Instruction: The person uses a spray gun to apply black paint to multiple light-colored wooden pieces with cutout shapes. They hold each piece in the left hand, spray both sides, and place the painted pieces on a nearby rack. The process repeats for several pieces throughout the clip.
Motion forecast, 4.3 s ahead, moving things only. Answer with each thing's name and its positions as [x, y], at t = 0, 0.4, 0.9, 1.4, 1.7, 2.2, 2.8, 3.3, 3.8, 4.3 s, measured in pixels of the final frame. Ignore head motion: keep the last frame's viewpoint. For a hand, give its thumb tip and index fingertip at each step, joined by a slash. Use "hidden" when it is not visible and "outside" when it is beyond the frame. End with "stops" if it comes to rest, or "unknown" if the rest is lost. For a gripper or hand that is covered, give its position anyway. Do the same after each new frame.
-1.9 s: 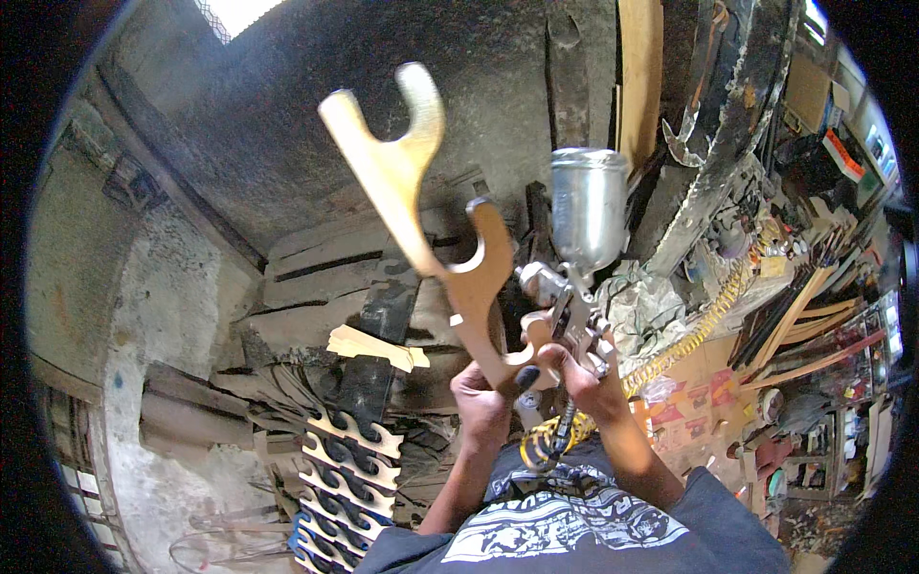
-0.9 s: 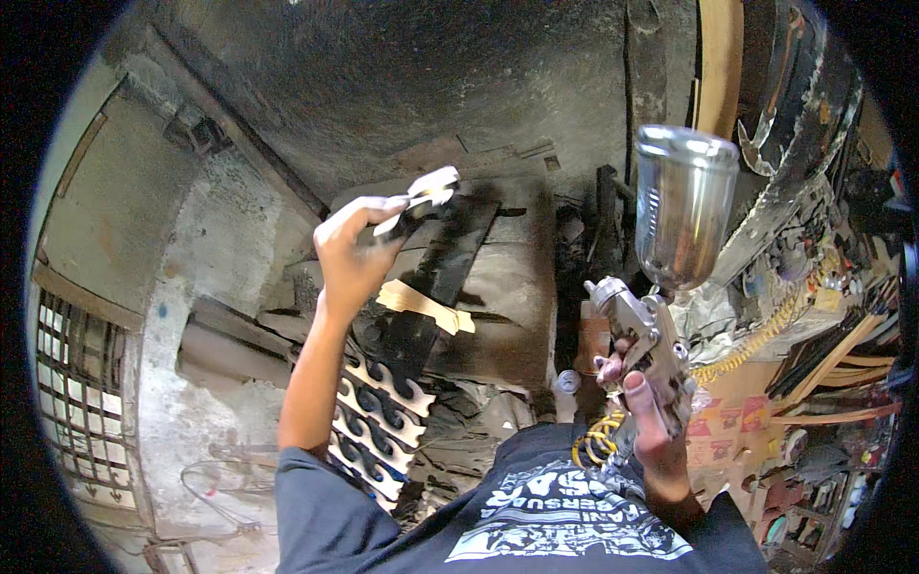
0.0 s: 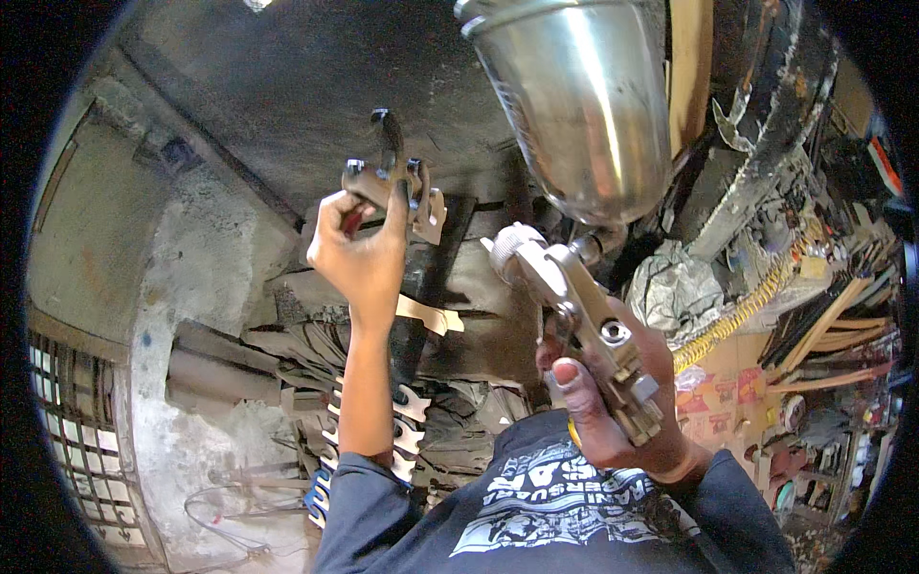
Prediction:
metal spray gun with paint cup: [582, 237] [547, 217] [609, 227] [531, 259] [525, 257] [570, 258] [547, 241] [570, 285] [577, 293] [540, 279]
wooden piece with hook cutouts: [395, 187] [416, 179] [368, 222] [378, 212] [383, 213] [400, 262] [422, 280] [385, 236] [373, 238] [376, 234]
left hand: [394, 194]/[369, 202] [417, 182]/[390, 188] [356, 238]/[327, 248] [373, 192]/[337, 210] [378, 196]/[341, 217] [386, 295]/[348, 325] [416, 336]/[393, 335] [379, 250]/[355, 276] [340, 212]/[315, 245] [360, 201]/[329, 234]
right hand: [553, 363]/[562, 318] [528, 323]/[544, 317] [571, 325]/[574, 300] [514, 349]/[525, 329] [512, 343]/[521, 324] [541, 351]/[545, 333] [524, 326]/[532, 312] [549, 366]/[541, 343] [549, 375]/[545, 362] [526, 355]/[533, 351]

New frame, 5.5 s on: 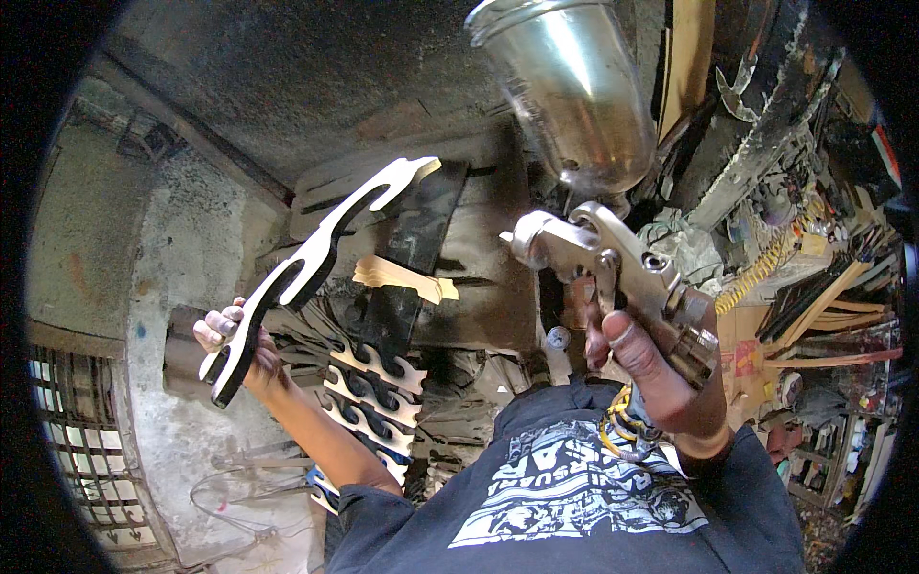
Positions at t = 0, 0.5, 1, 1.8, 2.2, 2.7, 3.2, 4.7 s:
metal spray gun with paint cup: [600, 222] [607, 232] [603, 208] [574, 219] [604, 158] [619, 197] [635, 156] [589, 180]
wooden piece with hook cutouts: [313, 255] [289, 257] [294, 265] [397, 153] [420, 158] [402, 167] [400, 199] [373, 332]
left hand: [222, 343]/[217, 336] [221, 354]/[211, 342] [221, 367]/[210, 349] [396, 224]/[401, 223] [409, 236]/[415, 234] [389, 241]/[398, 239] [386, 269]/[391, 263] [353, 319]/[353, 329]
right hand: [602, 326]/[599, 313] [607, 359]/[617, 302] [609, 323]/[605, 305] [554, 338]/[568, 321] [582, 261]/[592, 263] [601, 307]/[606, 301] [615, 266]/[609, 251] [604, 221]/[598, 224]

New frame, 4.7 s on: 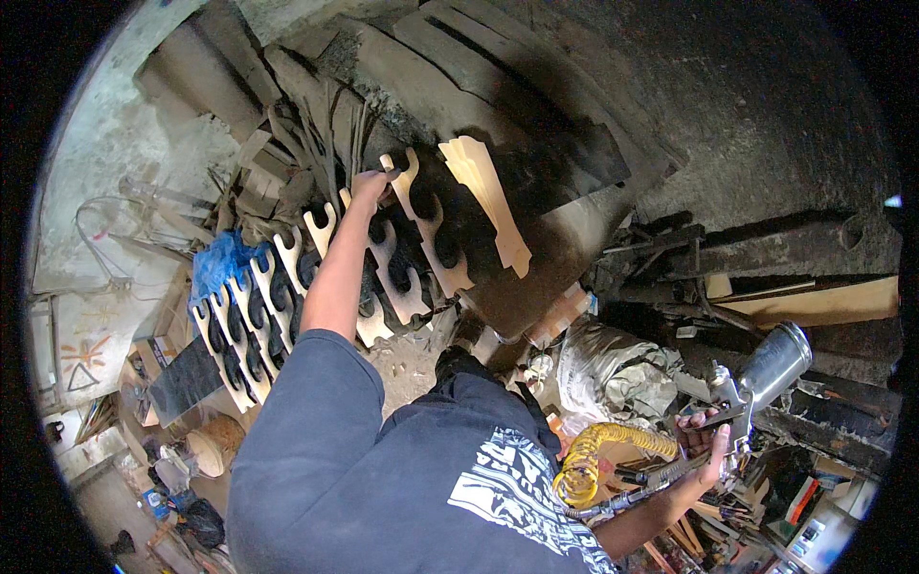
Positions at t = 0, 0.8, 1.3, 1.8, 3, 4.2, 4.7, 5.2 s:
metal spray gun with paint cup: [744, 395] [752, 421] [755, 450] [769, 468] [776, 471] [782, 457] [771, 507] [736, 488]
wooden piece with hook cutouts: [427, 227] [449, 256] stops
flat shaped wooden slat: [488, 201] [492, 195] [499, 207] [663, 214] [728, 288] [741, 309] [657, 276] [677, 261]
left hand: [397, 173]/[386, 180] [521, 245]/[489, 210] [484, 218]/[471, 198] [498, 189]/[510, 192] [614, 237]/[612, 238] [623, 271]/[635, 262] [565, 185]/[560, 189] [584, 178]/[578, 179]
right hand: [726, 428]/[713, 411] [724, 455]/[715, 432] [726, 485]/[721, 461] [718, 489]/[724, 464] [741, 493]/[735, 474] [745, 476]/[731, 471] [737, 536]/[737, 511] [693, 538]/[705, 517]

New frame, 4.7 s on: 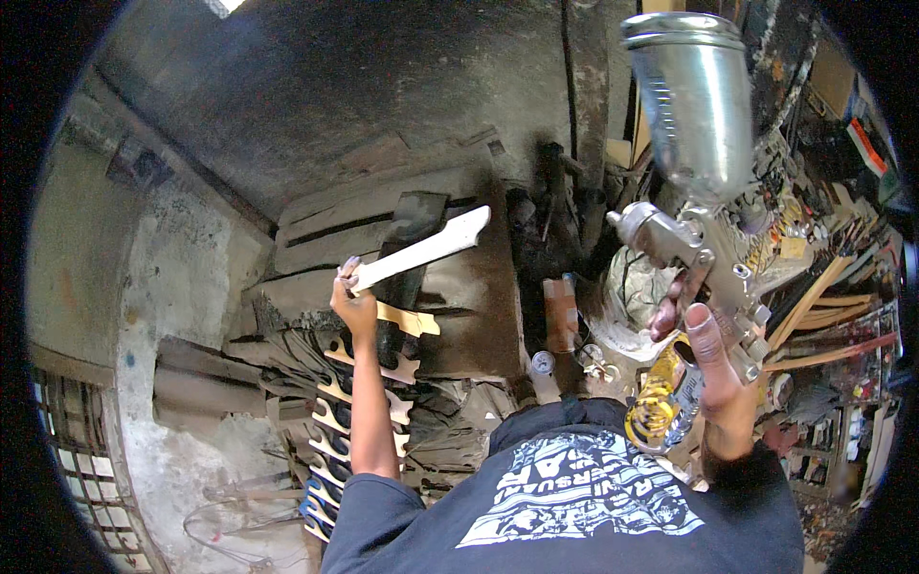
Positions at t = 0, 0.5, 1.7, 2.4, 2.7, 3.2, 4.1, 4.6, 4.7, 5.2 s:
metal spray gun with paint cup: [694, 222] [618, 274] [594, 237] [664, 238] [653, 199] [592, 217] [652, 230] [655, 206] [635, 222] [634, 178]
flat shaped wooden slat: [416, 254] [401, 238] [458, 229] [378, 224] [378, 191] [413, 167] [391, 197] [395, 239] [397, 238] [341, 278]
left hand: [358, 274]/[355, 280] [352, 263]/[350, 267] [440, 205]/[441, 195] [339, 250]/[343, 249] [341, 222]/[347, 217] [374, 190]/[378, 186] [338, 211]/[338, 210] [376, 259]/[365, 263] [384, 257]/[371, 255] [314, 319]/[302, 320]
right hand: [691, 303]/[669, 282] [637, 368]/[641, 332] [566, 309]/[566, 289] [638, 304]/[624, 286] [630, 286]/[632, 273] [587, 301]/[597, 299] [649, 321]/[639, 310] [651, 278]/[634, 286] [633, 297]/[621, 302] [637, 244]/[622, 262]

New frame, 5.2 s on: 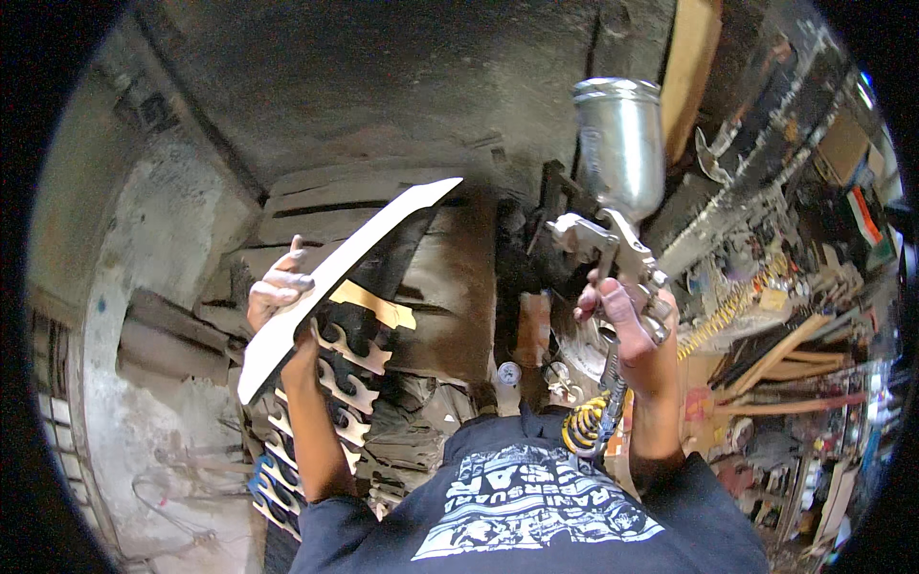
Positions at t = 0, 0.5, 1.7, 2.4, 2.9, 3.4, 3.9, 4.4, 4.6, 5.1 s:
metal spray gun with paint cup: [617, 222] [514, 319] [422, 457] [475, 416] [613, 283] [636, 269] [567, 233] [490, 225] [535, 193] [482, 244]
flat shaped wooden slat: [337, 267] [416, 550] [287, 528] [270, 521] stops
flat shaped wooden slat: [373, 303] [373, 303] [373, 303] [373, 303] [352, 301] [332, 284] [346, 226] [358, 199] [367, 203] [381, 186]
left hand: [307, 300]/[295, 299] [405, 566]/[404, 562] [280, 514]/[281, 513] [387, 454]/[384, 439] [401, 313]/[377, 306] [335, 314]/[327, 309] [302, 293]/[310, 288] [313, 255]/[321, 251] [316, 261]/[325, 257] [340, 237]/[349, 234]
right hand: [609, 281]/[593, 294] [542, 339]/[519, 337] [437, 488]/[445, 474] [476, 463]/[479, 448] [617, 339]/[606, 332] [638, 313]/[624, 306] [546, 309]/[546, 280] [492, 297]/[495, 293] [525, 254]/[528, 258] [490, 316]/[493, 297]

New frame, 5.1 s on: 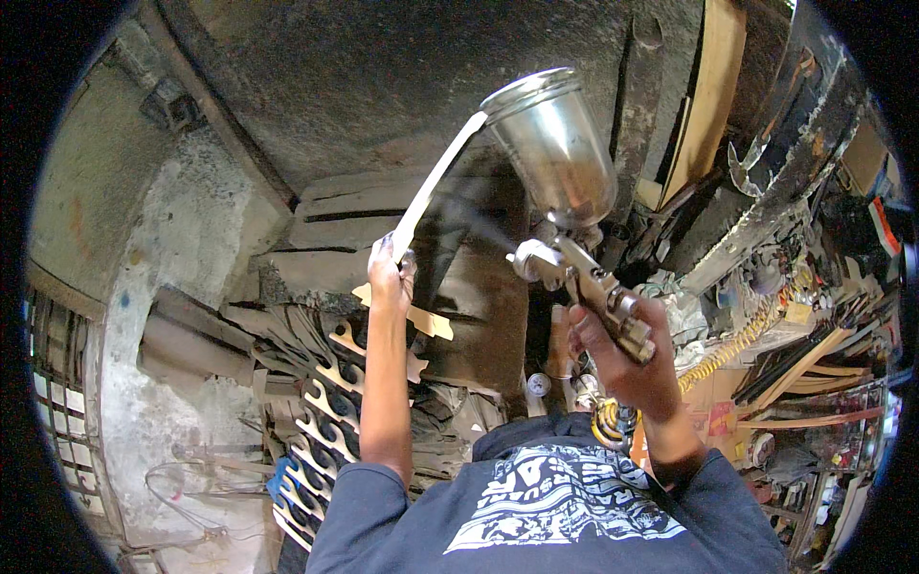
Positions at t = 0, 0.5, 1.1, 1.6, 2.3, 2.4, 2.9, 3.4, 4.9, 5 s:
metal spray gun with paint cup: [567, 241] [664, 260] [571, 253] [690, 198] [629, 256] [629, 258] [611, 230] [597, 242] [659, 229] [663, 227]
flat shaped wooden slat: [432, 184] [418, 189] [445, 172] [429, 203] [387, 226] [392, 227] [489, 174] [471, 214] [414, 206] [408, 213]
left hand: [388, 235]/[397, 232] [394, 262]/[387, 249] [415, 255]/[408, 233] [394, 279]/[388, 255] [340, 274]/[345, 257] [342, 271]/[347, 255] [459, 295]/[464, 274] [519, 273]/[510, 255] [368, 232]/[373, 236] [365, 235]/[367, 240]
right hand: [576, 318]/[576, 298] [651, 341]/[627, 322] [568, 336]/[572, 322] [676, 253]/[656, 247] [636, 361]/[668, 303] [634, 367]/[665, 305] [580, 293]/[578, 267] [567, 309]/[568, 287] [637, 315]/[642, 301] [647, 312]/[658, 286]

